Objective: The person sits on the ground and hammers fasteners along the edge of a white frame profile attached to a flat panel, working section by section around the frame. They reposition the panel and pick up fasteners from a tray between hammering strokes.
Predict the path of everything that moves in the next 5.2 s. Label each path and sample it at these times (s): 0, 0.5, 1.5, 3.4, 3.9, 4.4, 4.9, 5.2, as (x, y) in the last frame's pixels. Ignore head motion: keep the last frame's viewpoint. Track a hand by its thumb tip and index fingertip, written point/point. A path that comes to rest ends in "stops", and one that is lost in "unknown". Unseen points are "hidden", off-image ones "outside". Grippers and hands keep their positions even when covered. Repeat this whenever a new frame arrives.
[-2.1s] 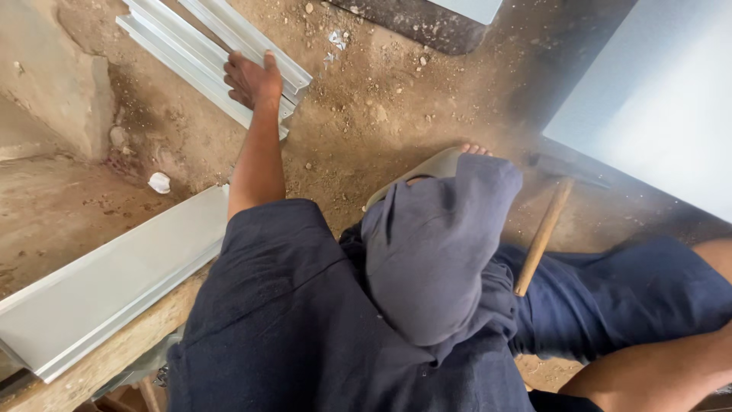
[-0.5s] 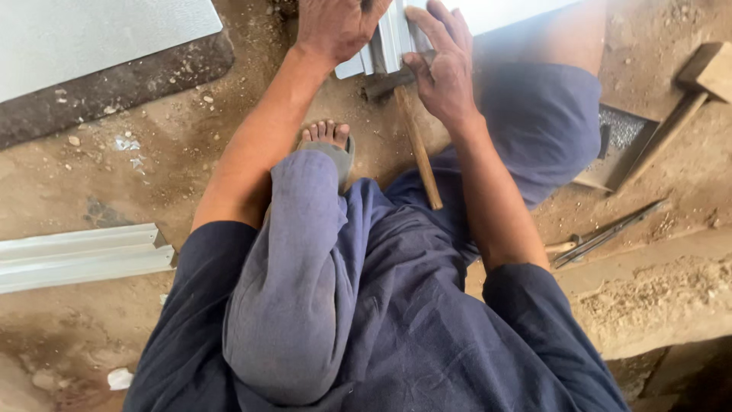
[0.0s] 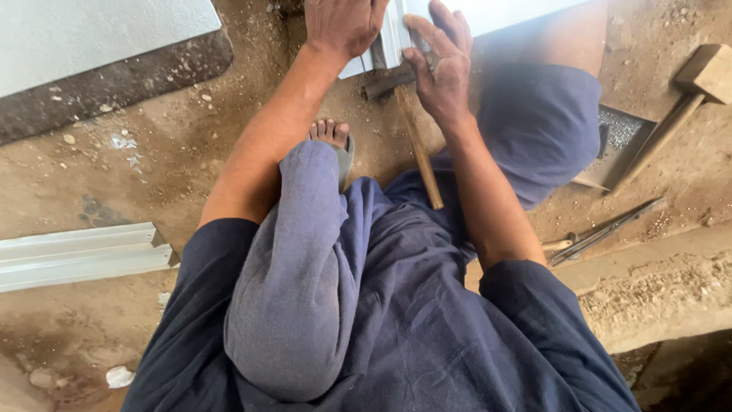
white metal frame profile: (389, 29) outside outside outside outside outside outside outside
right hand: (404, 48)/(411, 19) (412, 39)/(416, 14) (406, 18)/outside (413, 30)/(417, 1) (465, 19)/outside (583, 113)/(596, 99) (607, 118)/(593, 135) (646, 134)/(634, 143)

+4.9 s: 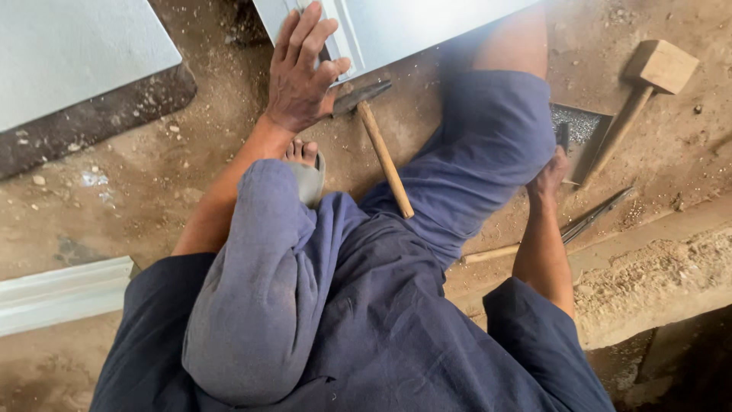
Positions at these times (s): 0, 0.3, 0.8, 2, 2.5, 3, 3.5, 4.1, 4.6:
white metal frame profile: (339, 23) (342, 33) (339, 44) (348, 50) (346, 40) (345, 44) (340, 40) (341, 34) (348, 50)
flat sheet-metal panel with rail: (406, 23) (406, 23) (376, 47) (395, 58) (396, 32) stops
steel hammer with wooden handle: (380, 147) (380, 147) (380, 147) (380, 147) (389, 149) (420, 114) (422, 112) (425, 97) (503, 184)
left hand: (348, 75)/(343, 65) (346, 74)/(342, 64) (342, 73)/(344, 61) (351, 75)/(351, 66) (345, 81)/(340, 64) (338, 82)/(338, 59) (339, 78)/(337, 58) (334, 82)/(335, 59) (341, 84)/(340, 60)
right hand: (547, 130)/(539, 146) (585, 142)/(575, 151) (371, 95)/(368, 95) (391, 64)/(383, 57) (385, 174)/(389, 167) (419, 145)/(414, 157) (417, 149)/(412, 163) (431, 158)/(421, 175) (431, 172)/(423, 170)

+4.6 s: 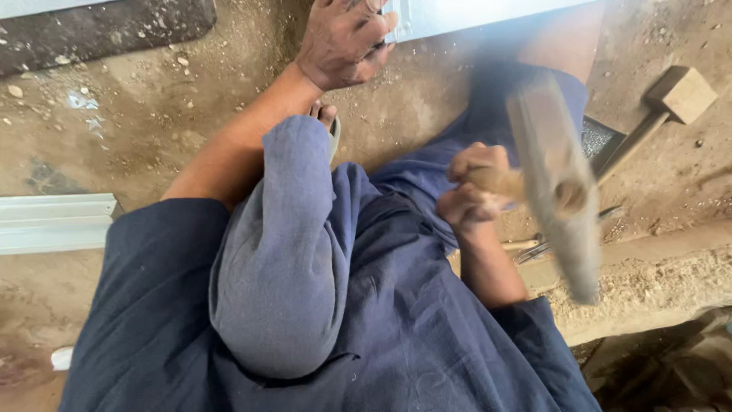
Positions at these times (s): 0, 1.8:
white metal frame profile: (397, 11) outside
steel hammer with wooden handle: (526, 185) (435, 123)
left hand: (380, 47)/(387, 21) outside
right hand: (466, 161)/(453, 157) (551, 144)/(550, 147)

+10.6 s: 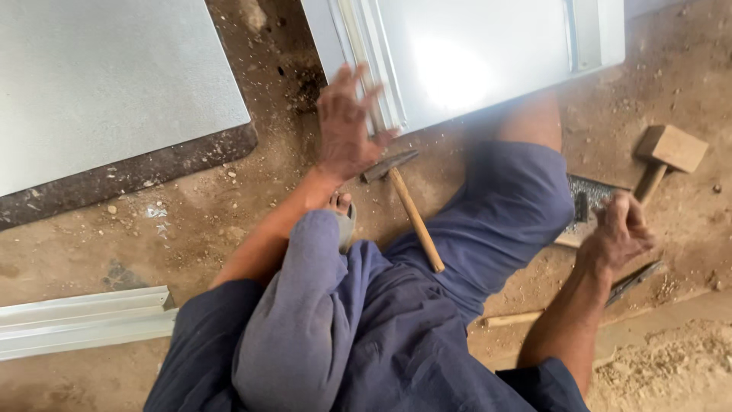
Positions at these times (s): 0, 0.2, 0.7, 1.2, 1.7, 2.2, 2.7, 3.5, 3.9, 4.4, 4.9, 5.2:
white metal frame profile: (364, 48) (365, 49) (366, 50) (414, 70) (370, 72) (369, 68) (371, 77) (366, 68) (368, 66) (370, 79) (365, 68) (366, 52)
flat sheet-metal panel with rail: (469, 48) (466, 61) (465, 64) (462, 80) (470, 77) stops
steel hammer with wooden handle: (411, 209) (411, 209) (411, 209) (411, 209) (447, 219) (439, 113) (431, 100) (454, 83) (460, 76) (463, 118) (421, 210) (419, 210)
left hand: (396, 129)/(376, 83) (397, 134)/(403, 122) (392, 122)/(412, 123) (404, 110)/(416, 98) (382, 130)/(402, 141) (386, 136)/(400, 139) (392, 136)/(400, 135) (386, 131)/(398, 134) (386, 135)/(396, 135) (387, 132)/(396, 134) (407, 155)/(399, 143) (410, 154)/(402, 139)
right hand: (613, 197)/(604, 198) (486, 174)/(486, 171) (403, 146)/(405, 141) (414, 119)/(419, 118) (446, 252)/(447, 237) (446, 152)/(444, 170) (433, 133)/(431, 144) (462, 145)/(441, 159) (463, 134)/(458, 148) (455, 160)/(446, 186) (435, 206)/(446, 193) (620, 187)/(614, 178)

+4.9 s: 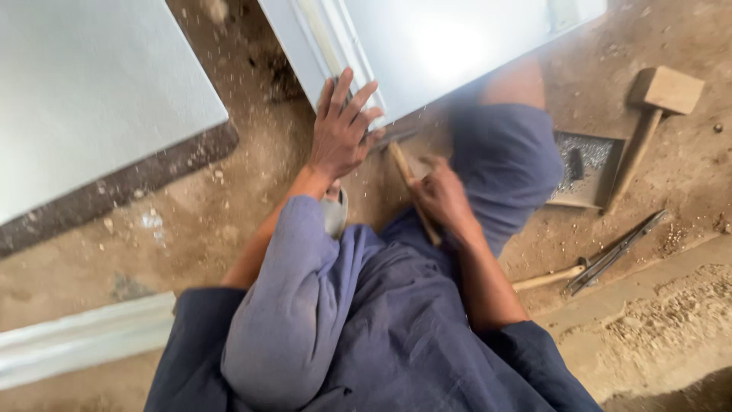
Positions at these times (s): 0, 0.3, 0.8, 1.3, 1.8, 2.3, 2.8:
white metal frame profile: (332, 44) (331, 26) (333, 26) (335, 40) (339, 43) (332, 35) outside
flat sheet-metal panel with rail: (429, 46) (429, 46) (429, 46) (429, 46) (429, 46) (429, 46) outside
left hand: (386, 128)/(377, 117) (389, 126)/(380, 112) (388, 124)/(380, 115) (389, 125)/(381, 114) (387, 127)/(380, 115) (367, 114)/(380, 113) outside
right hand: (422, 176)/(432, 162) (607, 135)/(602, 126) (546, 171)/(553, 166) (551, 168)/(548, 170) (577, 164)/(569, 183) (431, 154)/(432, 146) outside

